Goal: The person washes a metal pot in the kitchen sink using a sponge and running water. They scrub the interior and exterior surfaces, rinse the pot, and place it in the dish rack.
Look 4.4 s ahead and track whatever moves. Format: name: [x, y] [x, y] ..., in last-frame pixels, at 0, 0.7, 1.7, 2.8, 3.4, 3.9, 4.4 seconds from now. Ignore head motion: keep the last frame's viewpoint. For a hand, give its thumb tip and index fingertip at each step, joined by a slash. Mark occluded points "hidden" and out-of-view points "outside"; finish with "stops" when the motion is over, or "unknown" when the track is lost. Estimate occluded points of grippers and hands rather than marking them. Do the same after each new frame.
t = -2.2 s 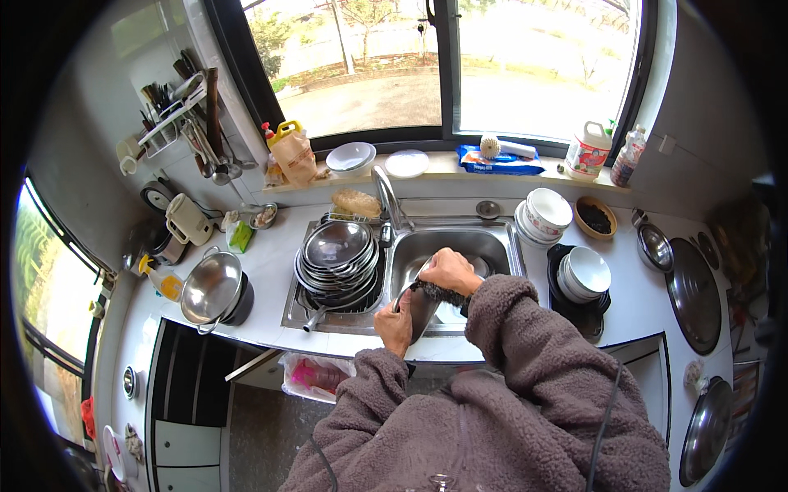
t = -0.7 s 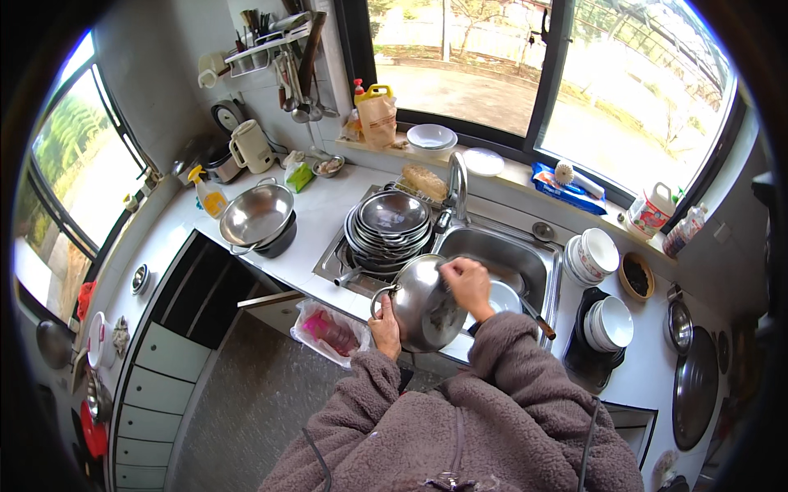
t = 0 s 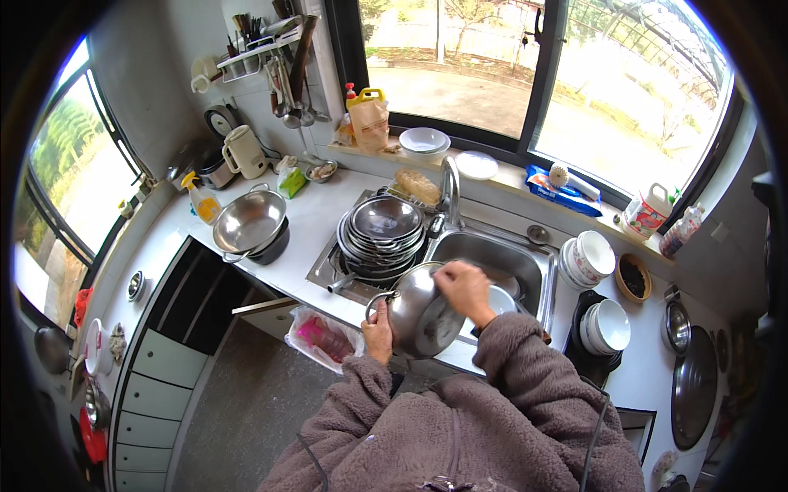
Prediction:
two-handled steel pot: [424, 310] [426, 311] [418, 307] [426, 330] [432, 328] stops
steel wool scrubber: [438, 276] [435, 281] [431, 279] [446, 313] [450, 325] [425, 320] [421, 312]
left hand: [381, 301]/[393, 318] [385, 300]/[392, 323] [372, 299]/[387, 307] [377, 334]/[393, 339] [382, 332]/[398, 344] [385, 333]/[400, 349] [388, 333]/[401, 351]
right hand: [439, 272]/[443, 271] [438, 282]/[444, 282] [432, 283]/[435, 284] [447, 315]/[453, 315] [451, 321]/[456, 321] [430, 321]/[436, 321] [417, 328]/[421, 325]

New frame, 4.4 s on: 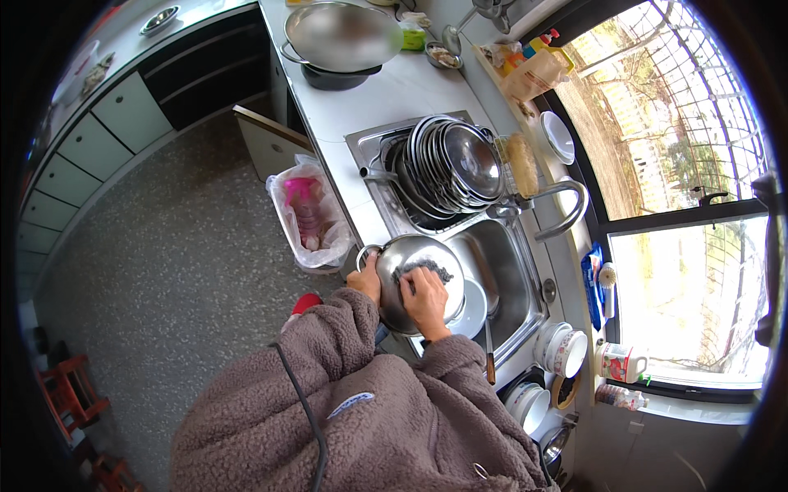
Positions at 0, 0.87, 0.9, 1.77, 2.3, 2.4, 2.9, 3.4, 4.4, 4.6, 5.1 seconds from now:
two-handled steel pot: [419, 282] [416, 286] [416, 285] [419, 283] [417, 282] [417, 283] [411, 281] [404, 280] [401, 273] stops
steel wool scrubber: [427, 271] [414, 258] [419, 261] [426, 266] [423, 285] [460, 276] [456, 294] [466, 300] [437, 313] [441, 309] [440, 323]
right hand: [410, 281]/[416, 282] [410, 260]/[416, 262] [423, 261]/[429, 264] [404, 269]/[405, 268] [428, 286]/[429, 287] [458, 277]/[459, 279] [455, 298]/[455, 299] [462, 300]/[465, 302] [433, 315]/[435, 319] [437, 312]/[438, 316] [443, 322]/[442, 323]

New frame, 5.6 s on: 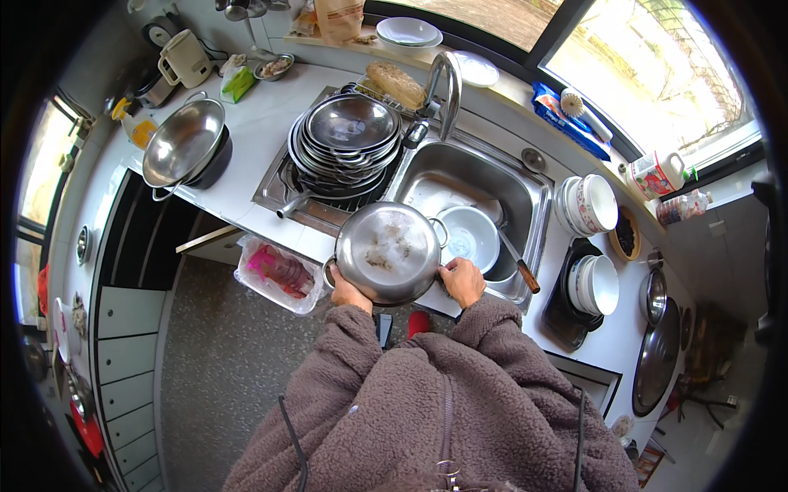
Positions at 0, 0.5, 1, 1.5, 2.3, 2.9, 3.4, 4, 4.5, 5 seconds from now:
steel wool scrubber: [445, 268] [443, 268] [444, 257] [440, 269] [439, 263] [438, 256] [437, 257] [438, 255] [429, 277] [437, 256]
right hand: [441, 269]/[448, 270] [443, 269]/[446, 270] [442, 259]/[447, 262] [440, 267]/[444, 270] [437, 268]/[440, 270] [438, 261]/[441, 263] [437, 263]/[440, 263] [438, 262]/[441, 262] [430, 276]/[434, 277] [436, 261]/[442, 262]

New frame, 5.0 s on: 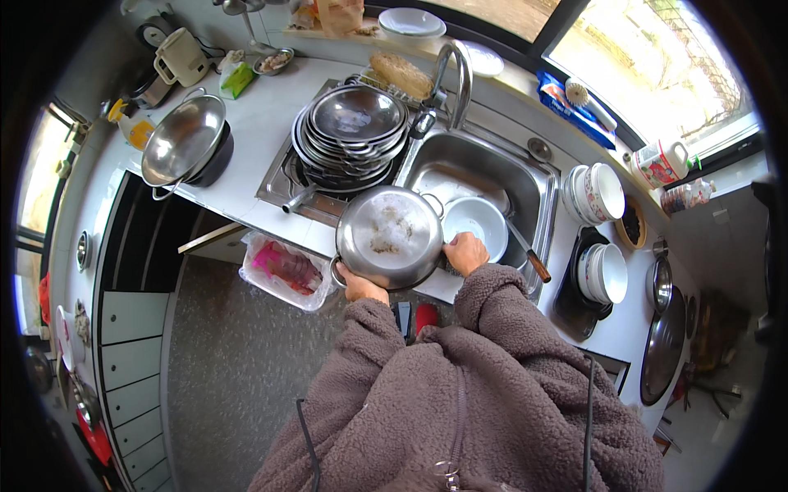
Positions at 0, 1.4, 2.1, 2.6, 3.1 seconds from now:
steel wool scrubber: [447, 247] [449, 264] [451, 259] [442, 272] [446, 254]
left hand: [335, 263]/[360, 265] [357, 274]/[335, 278] [421, 277]/[404, 239] [419, 264]/[412, 223] [417, 265]/[410, 224]
right hand: [446, 253]/[451, 254] [446, 269]/[451, 269] [448, 262]/[454, 261] [440, 275]/[445, 275] [446, 256]/[448, 257]

